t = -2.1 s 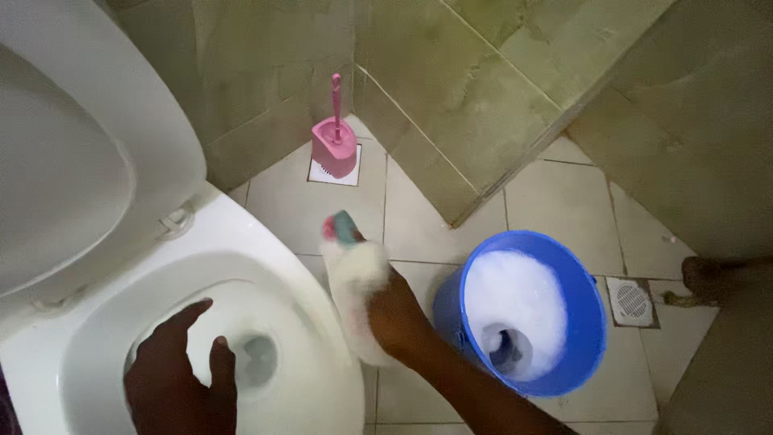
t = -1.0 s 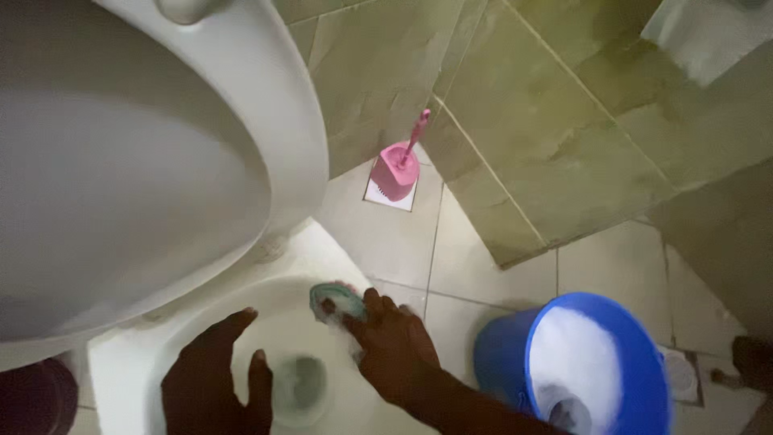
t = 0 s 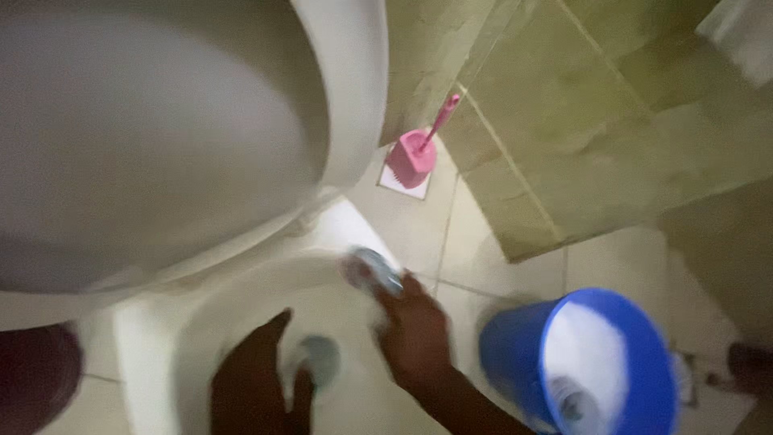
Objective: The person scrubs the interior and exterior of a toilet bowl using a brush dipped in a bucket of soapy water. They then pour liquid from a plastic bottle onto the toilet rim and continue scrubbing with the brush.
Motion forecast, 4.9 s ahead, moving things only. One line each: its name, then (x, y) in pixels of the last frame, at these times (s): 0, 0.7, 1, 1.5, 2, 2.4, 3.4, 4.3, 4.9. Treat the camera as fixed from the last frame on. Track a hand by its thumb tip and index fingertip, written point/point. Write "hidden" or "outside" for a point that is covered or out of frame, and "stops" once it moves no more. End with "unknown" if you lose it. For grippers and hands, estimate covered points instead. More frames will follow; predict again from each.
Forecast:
teal scrub brush with red bristles: (373, 272) (422, 286) (420, 340) (431, 368) (441, 414) (418, 386) (408, 252) (435, 307) (418, 298)
left hand: (303, 362)/(286, 305) (304, 401)/(297, 345) outside/(290, 390) outside outside outside outside/(294, 389) outside/(300, 416) outside
right hand: (379, 328)/(366, 270) (423, 355)/(416, 309) (436, 397)/(427, 345) (436, 426)/(422, 363) outside/(432, 386) (424, 422)/(415, 359) (410, 304)/(413, 249) (424, 350)/(425, 296) (411, 337)/(417, 285)

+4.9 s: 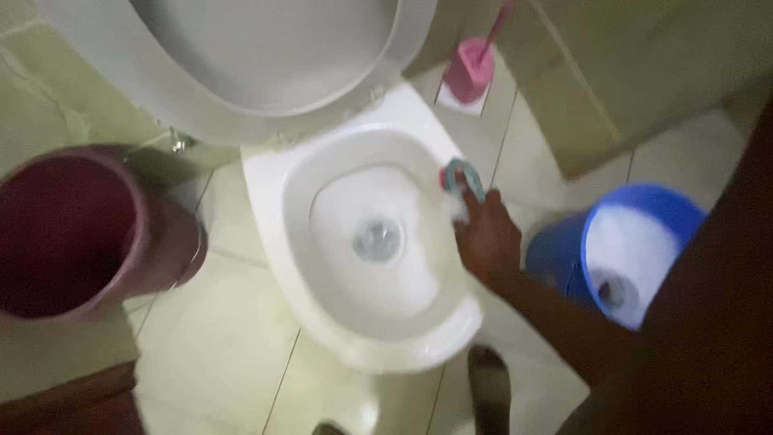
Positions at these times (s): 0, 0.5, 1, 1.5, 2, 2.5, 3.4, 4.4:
teal scrub brush with red bristles: (463, 184) (465, 185) (457, 170) (439, 147) (424, 135) (391, 153) (467, 198) (481, 219)
left hand: (429, 286)/(380, 197) (431, 246)/(387, 162) (394, 246)/(354, 204) (397, 216)/(350, 165) (392, 201)/(357, 149) (387, 201)/(354, 149) (386, 249)/(356, 201) (412, 286)/(389, 234)
right hand: (454, 220)/(462, 170) (460, 221)/(462, 170) (468, 203)/(452, 157) (451, 189)/(432, 142) (441, 163)/(420, 126) (418, 165)/(387, 142) (469, 248)/(456, 202) (483, 250)/(475, 197)

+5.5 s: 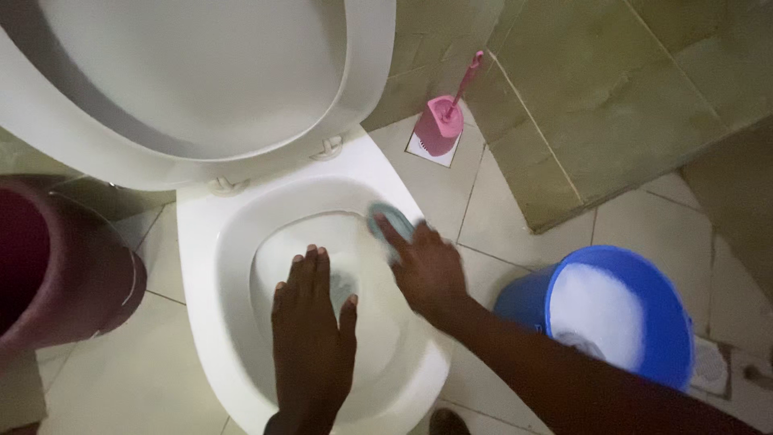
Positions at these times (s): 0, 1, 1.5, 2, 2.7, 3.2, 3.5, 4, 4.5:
teal scrub brush with red bristles: (391, 227) (410, 185) (409, 214) (485, 252) (587, 336) (589, 326) (545, 357) (232, 264) (186, 216)
left hand: (350, 297)/(318, 249) (313, 307)/(283, 258) (364, 319)/(344, 262) (425, 326)/(405, 272) (556, 276)/(551, 238) (558, 263)/(548, 223) (442, 282)/(426, 244) (178, 349)/(148, 312) (140, 373)/(106, 327)
right hand: (398, 264)/(384, 215) (410, 222)/(405, 174) (409, 250)/(401, 196) (462, 285)/(470, 246) (582, 320)/(579, 321) (597, 300)/(577, 299) (553, 313)/(525, 312) (225, 310)/(239, 286) (191, 263)/(195, 228)

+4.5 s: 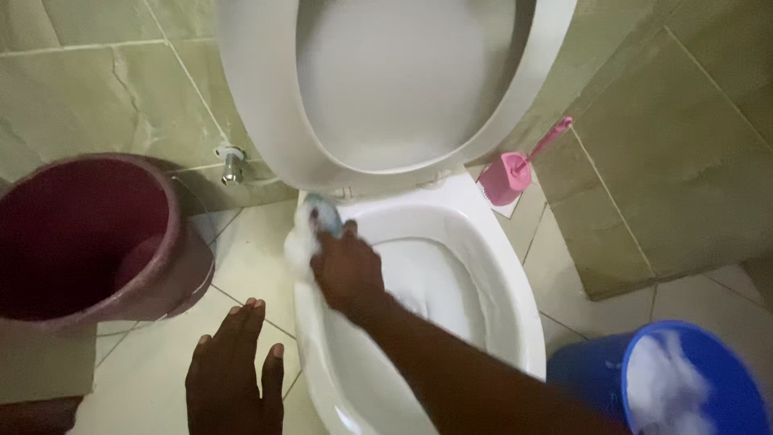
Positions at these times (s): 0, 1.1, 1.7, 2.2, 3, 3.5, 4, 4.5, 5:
teal scrub brush with red bristles: (321, 220) (333, 328) (479, 431) outside (419, 423) (359, 334) (325, 278) (326, 218) (308, 329)
left hand: (275, 351)/(255, 304) (282, 388)/(267, 342) (311, 428)/(300, 376) outside/(317, 404) outside/(276, 388) (298, 419)/(286, 366) (301, 371)/(283, 327) (282, 329)/(267, 289) (274, 336)/(259, 292)
right hand: (320, 261)/(322, 232) (330, 388)/(334, 330) outside/(460, 412) outside/(446, 407) outside/(412, 407) (352, 376)/(359, 333) (328, 318)/(325, 291) (320, 265)/(313, 231) (310, 366)/(290, 315)

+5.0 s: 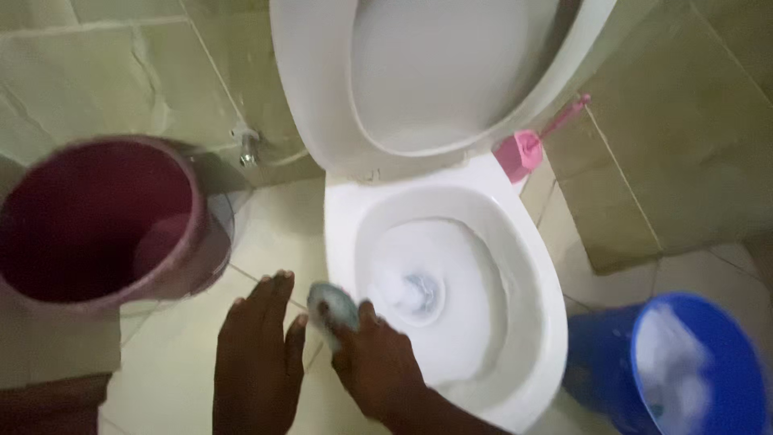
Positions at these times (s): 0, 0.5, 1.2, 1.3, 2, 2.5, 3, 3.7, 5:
teal scrub brush with red bristles: (333, 311) (403, 408) (389, 400) (421, 403) (530, 418) (506, 402) (533, 410) (525, 273) (543, 239)
left hand: (304, 317)/(287, 273) (317, 350)/(302, 305) (350, 392)/(338, 341) (345, 394)/(332, 343) outside/(349, 389) outside/(404, 388) (474, 405)/(466, 358) (503, 324)/(495, 285) (482, 259)/(469, 222)
right hand: (336, 347)/(315, 297) (390, 394)/(385, 334) outside/(379, 397) outside/(413, 391) outside/(524, 409) outside/(511, 398) outside/(538, 399) (512, 325)/(521, 278) (534, 271)/(534, 221)

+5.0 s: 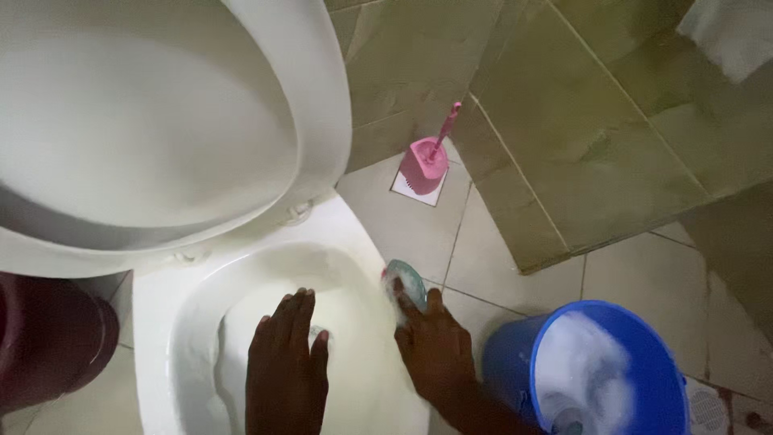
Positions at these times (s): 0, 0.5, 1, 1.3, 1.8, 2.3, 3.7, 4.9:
teal scrub brush with red bristles: (405, 288) (377, 245) (359, 215) (369, 235) (347, 227) (384, 249) outside outside
left hand: (321, 333)/(304, 293) (311, 330)/(295, 283) (328, 320)/(309, 279) (322, 315)/(303, 275) (296, 331)/(276, 291) (273, 364)/(253, 322) outside outside
right hand: (395, 327)/(394, 268) (377, 283)/(367, 235) (362, 255)/(353, 212) (371, 273)/(360, 227) (354, 265)/(339, 223) (386, 287)/(379, 245) outside outside

